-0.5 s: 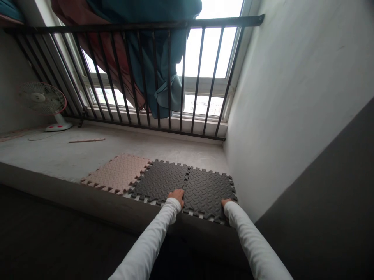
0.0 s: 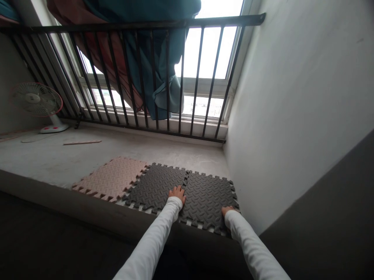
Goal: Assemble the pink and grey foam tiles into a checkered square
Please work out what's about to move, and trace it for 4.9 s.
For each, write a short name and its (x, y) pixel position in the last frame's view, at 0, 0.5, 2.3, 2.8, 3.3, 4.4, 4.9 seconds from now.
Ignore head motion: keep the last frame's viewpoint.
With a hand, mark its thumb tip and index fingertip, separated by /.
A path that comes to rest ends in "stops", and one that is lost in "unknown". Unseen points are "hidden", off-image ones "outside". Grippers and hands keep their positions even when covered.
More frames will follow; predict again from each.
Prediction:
pink foam tile: (112, 177) (112, 177) (112, 177) (112, 177) (112, 177) (113, 176) (203, 188)
left hand: (185, 197)/(184, 193) (184, 188)/(186, 187) unknown
right hand: (225, 218)/(221, 212) (225, 216)/(221, 212) (207, 219)/(207, 215) (192, 224)/(196, 214) (211, 223)/(217, 214) (218, 232)/(216, 218) (218, 229)/(216, 221)

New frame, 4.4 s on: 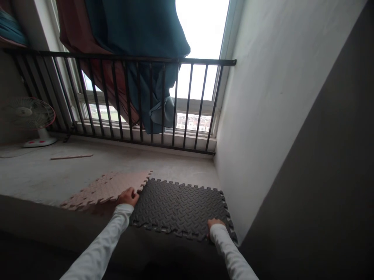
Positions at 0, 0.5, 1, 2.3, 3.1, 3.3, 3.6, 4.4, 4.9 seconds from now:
pink foam tile: (109, 188) (195, 196) (195, 196) (198, 177) stops
left hand: (135, 193)/(134, 195) (197, 231)/(201, 210) (208, 225)/(205, 204) (163, 226)/(155, 212) unknown
right hand: (210, 240)/(208, 227) (210, 237)/(208, 230) (209, 237)/(209, 229) (199, 194)/(202, 189) (201, 191)/(204, 186) (202, 192)/(204, 186) (203, 192)/(206, 187) (202, 190)/(207, 188) (195, 189)/(199, 185)

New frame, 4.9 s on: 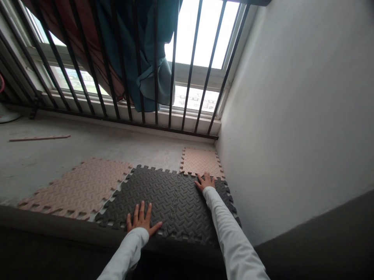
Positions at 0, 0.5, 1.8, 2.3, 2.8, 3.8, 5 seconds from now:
pink foam tile: (81, 187) (81, 187) (88, 186) (126, 167) (153, 154) (168, 155) (162, 157)
right hand: (196, 179)/(200, 173) (185, 180)/(191, 173) (184, 183)/(192, 175) stops

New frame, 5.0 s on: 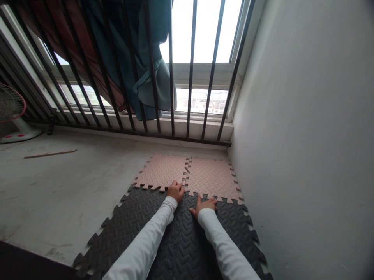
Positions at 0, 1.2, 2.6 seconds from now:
left hand: (182, 187)/(183, 184) (185, 192)/(187, 190) (159, 193)/(150, 184)

